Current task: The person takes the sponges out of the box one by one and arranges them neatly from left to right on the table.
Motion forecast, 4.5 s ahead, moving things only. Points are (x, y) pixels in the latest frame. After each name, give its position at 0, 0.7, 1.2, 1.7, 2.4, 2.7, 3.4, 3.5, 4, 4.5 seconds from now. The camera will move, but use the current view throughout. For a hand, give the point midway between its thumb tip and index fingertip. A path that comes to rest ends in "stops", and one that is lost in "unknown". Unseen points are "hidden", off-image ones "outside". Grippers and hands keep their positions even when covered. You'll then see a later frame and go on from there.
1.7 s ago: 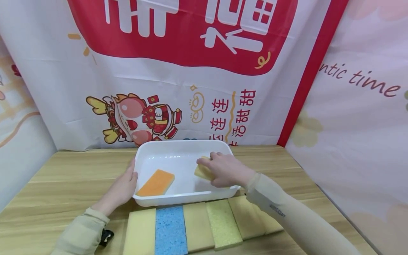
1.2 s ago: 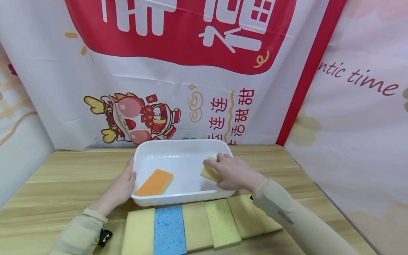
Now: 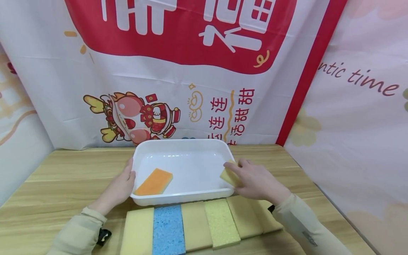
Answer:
yellow sponge: (232, 176) (244, 178) (255, 180) (265, 185) (274, 194) (276, 196) (279, 201) stops
right hand: (227, 176) (236, 177) (248, 176) (256, 180) (263, 186) (265, 187) (267, 192) stops

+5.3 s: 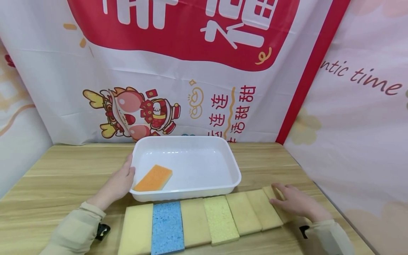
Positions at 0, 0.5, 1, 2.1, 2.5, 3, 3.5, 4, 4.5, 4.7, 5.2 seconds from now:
right hand: (267, 192) (268, 192) (268, 192) (268, 191) (264, 181) (215, 173) (175, 172) (158, 178) (152, 183) (150, 186) (148, 188)

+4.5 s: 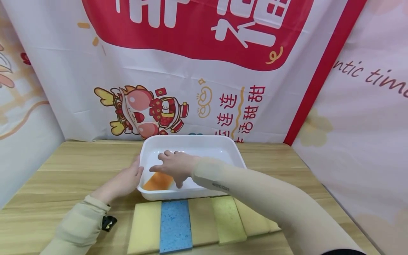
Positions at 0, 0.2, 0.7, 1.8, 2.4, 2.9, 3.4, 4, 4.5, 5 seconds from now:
orange-topped sponge: (160, 180) (160, 180) (159, 182) (164, 181) (173, 181) (175, 180) (179, 171) (191, 166) (200, 163) (214, 164)
right hand: (161, 181) (158, 184) (157, 186) (162, 185) (168, 184) (169, 184) (173, 173) (185, 168) (195, 166) (206, 164)

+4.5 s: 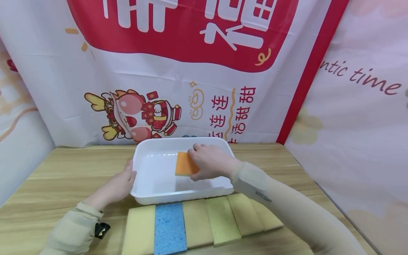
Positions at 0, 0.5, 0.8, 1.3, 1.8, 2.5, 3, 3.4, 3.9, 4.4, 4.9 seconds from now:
orange-topped sponge: (193, 164) (206, 165) (216, 166) (225, 168) (233, 173) (255, 172) (267, 178) (276, 180) (290, 185) (295, 187) (298, 194)
right hand: (188, 168) (198, 165) (210, 166) (219, 165) (226, 170) (248, 166) (258, 170) (267, 172) (281, 177) (288, 179) (292, 193)

